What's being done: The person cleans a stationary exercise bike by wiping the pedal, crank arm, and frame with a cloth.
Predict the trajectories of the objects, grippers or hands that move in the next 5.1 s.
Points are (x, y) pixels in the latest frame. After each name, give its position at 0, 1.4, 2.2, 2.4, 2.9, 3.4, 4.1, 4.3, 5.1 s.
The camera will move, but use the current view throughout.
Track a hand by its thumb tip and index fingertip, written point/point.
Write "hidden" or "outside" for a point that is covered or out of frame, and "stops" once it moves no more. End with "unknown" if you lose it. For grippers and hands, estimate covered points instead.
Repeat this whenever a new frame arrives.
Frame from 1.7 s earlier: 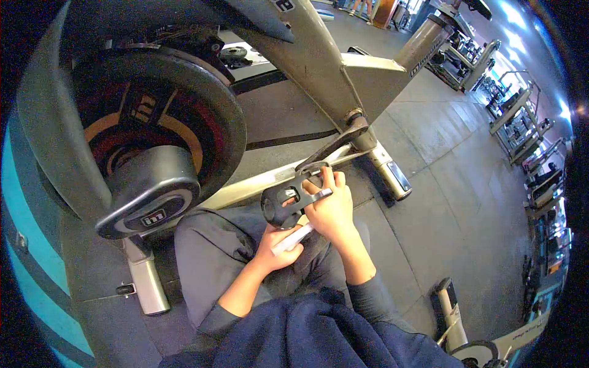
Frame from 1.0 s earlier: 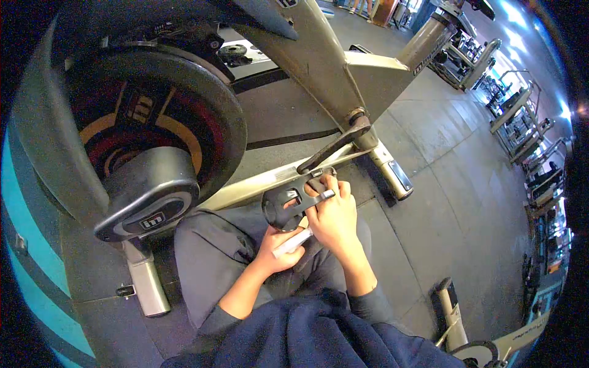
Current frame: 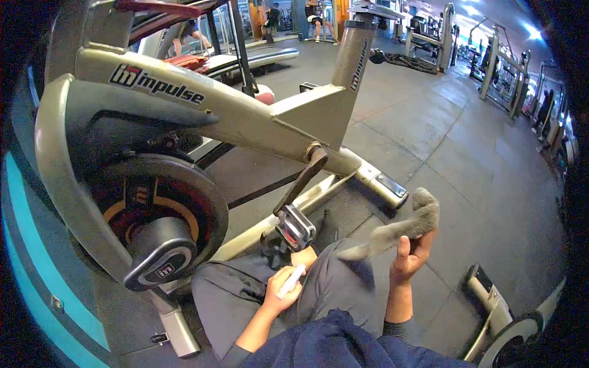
clear spray bottle with white trigger: (291, 283) (303, 278) (309, 239) (326, 227) (344, 236) (331, 251) stops
gray cleaning cloth: (403, 228) (332, 260) (383, 258) (382, 260) (398, 242) (395, 162) (342, 114) (341, 154) (339, 143)
left hand: (298, 282)/(302, 271) (311, 282)/(320, 259) (316, 220)/(306, 177) (333, 206)/(322, 166) (348, 229)/(342, 192) (339, 251)/(329, 227) (336, 251)/(335, 236) (337, 250)/(334, 236) (339, 248)/(331, 233)
right hand: (401, 236)/(425, 210) (343, 299)/(332, 282) (391, 254)/(396, 231) (388, 257)/(391, 234) (411, 256)/(399, 227) (371, 166)/(391, 145) (331, 120)/(340, 103) (323, 163)/(330, 148) (322, 156)/(330, 139)

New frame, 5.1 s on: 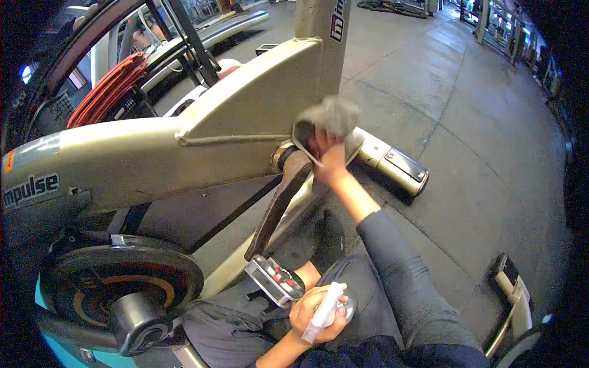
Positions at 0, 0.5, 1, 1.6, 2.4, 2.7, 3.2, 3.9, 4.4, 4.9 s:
clear spray bottle with white trigger: (331, 310) (329, 312) (329, 312) (329, 312) (331, 311) (330, 312) (326, 313) (320, 314) stops
gray cleaning cloth: (329, 125) (325, 95) (326, 133) (331, 147) (331, 136) (333, 141) (282, 68) (286, 64) (200, 129) (267, 80)
left hand: (342, 307)/(328, 293) (342, 307)/(329, 294) (342, 308)/(328, 295) (342, 308)/(327, 295) (343, 308)/(327, 295) (337, 308)/(329, 288) (341, 308)/(328, 295) (334, 310)/(322, 296) stops
right hand: (307, 146)/(313, 121) (302, 122)/(300, 110) (308, 159)/(304, 136) (316, 172)/(311, 152) (305, 160)/(312, 130) (311, 163)/(326, 134) (246, 68)/(252, 63) (276, 64)/(275, 52) (180, 136)/(186, 117) (256, 82)/(255, 62)

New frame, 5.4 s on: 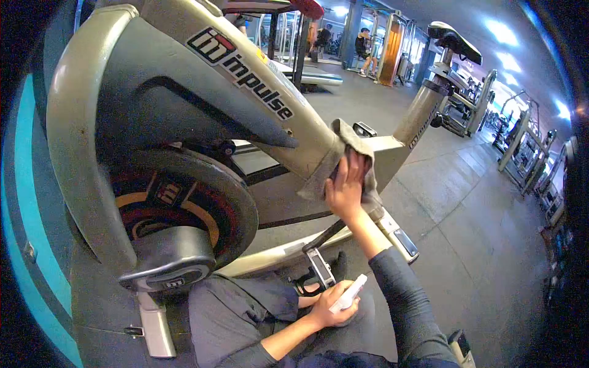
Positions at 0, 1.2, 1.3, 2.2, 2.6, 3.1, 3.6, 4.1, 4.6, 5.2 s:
gray cleaning cloth: (342, 167) (327, 144) (335, 151) (345, 162) (348, 168) (350, 169) (347, 170) (349, 163) (377, 166) (357, 170)
right hand: (325, 179)/(342, 152) (305, 175)/(313, 150) (316, 180)/(323, 158) (339, 142)/(339, 140) (344, 145)/(343, 135) (342, 139)/(341, 137) (337, 127)/(339, 132) (346, 154)/(350, 143) (381, 142)/(383, 135) (352, 160)/(365, 143)

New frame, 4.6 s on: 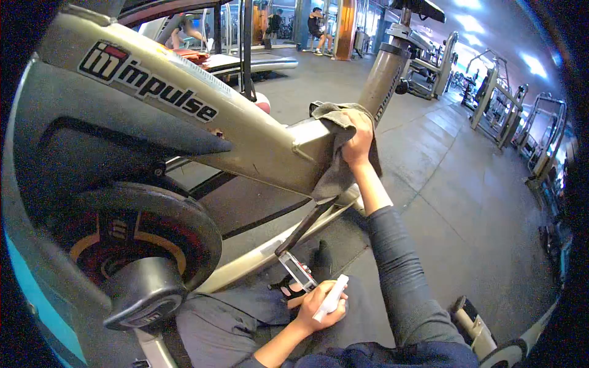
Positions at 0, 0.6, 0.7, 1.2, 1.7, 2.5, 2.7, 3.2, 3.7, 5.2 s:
clear spray bottle with white trigger: (331, 300) (331, 301) (331, 301) (330, 301) (331, 303) (345, 321) (357, 328) (330, 335) (320, 350) (283, 359)
gray cleaning cloth: (341, 147) (316, 158) (330, 162) (321, 170) (352, 151) (411, 287) (417, 292) (385, 309) (398, 317) (365, 322)
left hand: (343, 300)/(339, 282) (340, 300)/(337, 282) (341, 301)/(337, 283) (340, 300)/(334, 282) (339, 301)/(335, 282) (353, 320)/(363, 304) (362, 331)/(376, 306) (336, 337)/(342, 312) (317, 354)/(325, 311) (284, 362)/(289, 333)
right hand: (341, 120)/(342, 111) (308, 148)/(320, 124) (332, 141)/(346, 124) (293, 170)/(306, 155) (335, 136)/(348, 124) (406, 281)/(416, 259) (410, 284)/(423, 262) (412, 297)/(402, 289) (457, 297)/(434, 291) (427, 298)/(428, 287)

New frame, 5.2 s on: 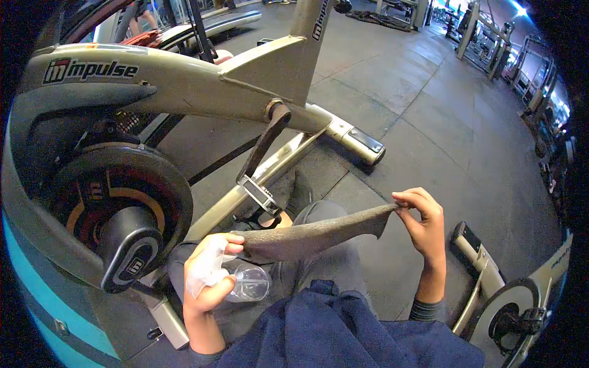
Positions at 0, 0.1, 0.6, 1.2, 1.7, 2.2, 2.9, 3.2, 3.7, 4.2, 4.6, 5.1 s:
clear spray bottle with white trigger: (232, 279) (231, 279) (244, 304) (318, 266) (332, 267) (322, 264) (310, 259) (312, 259) (330, 243) (359, 195) (357, 193) (342, 197)
gray cleaning cloth: (318, 236) (315, 232) (352, 256) (344, 230) (335, 214) (369, 216) (340, 234) (339, 232) (337, 196) (306, 193) (310, 188) (380, 201)
left hand: (233, 282)/(236, 250) (231, 286)/(232, 255) (231, 316)/(241, 285) (329, 279)/(343, 242) (344, 277)/(361, 245) (332, 273)/(347, 244) (318, 262)/(321, 214) (321, 262)/(325, 215) (335, 249)/(345, 192) (365, 193)/(362, 156) (373, 200)/(364, 166) (347, 187)/(344, 157)
right hand: (399, 210)/(396, 196) (407, 214)/(405, 206) (431, 197)/(432, 187) (342, 231)/(346, 215) (343, 249)/(352, 200) (384, 208)/(388, 182) (329, 264)/(331, 223) (327, 257)/(333, 217) (359, 190)/(339, 185) (340, 197)/(328, 189) (339, 197)/(324, 187) (395, 203)/(384, 194)

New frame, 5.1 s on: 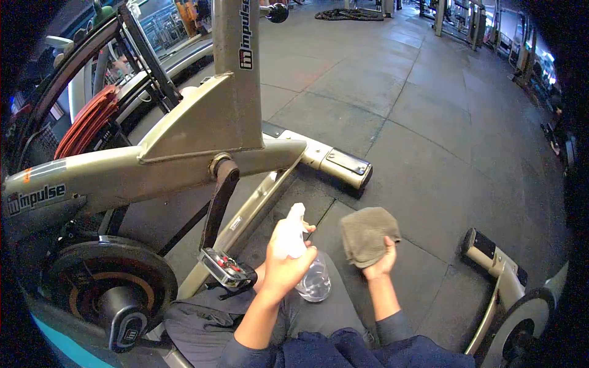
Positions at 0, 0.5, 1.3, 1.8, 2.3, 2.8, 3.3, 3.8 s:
clear spray bottle with white trigger: (306, 263) (300, 238) (289, 212) (287, 212) (284, 229) (258, 247) (254, 247) (255, 253)
gray cleaning cloth: (369, 236) (363, 253) (361, 251) (362, 250) (352, 208) (259, 153) (264, 154) (255, 157)
left hand: (312, 249)/(303, 214) (299, 224)/(277, 197) (289, 203)/(279, 192) (288, 205)/(279, 193) (288, 226)/(281, 216) (267, 237)/(259, 223) (265, 240)/(254, 225) (265, 246)/(256, 230)
right hand: (387, 236)/(374, 226) (360, 270)/(367, 242) (360, 268)/(364, 241) (357, 264)/(363, 241) (339, 226)/(341, 213) (265, 154)/(267, 134) (262, 153)/(277, 136) (237, 164)/(266, 142)

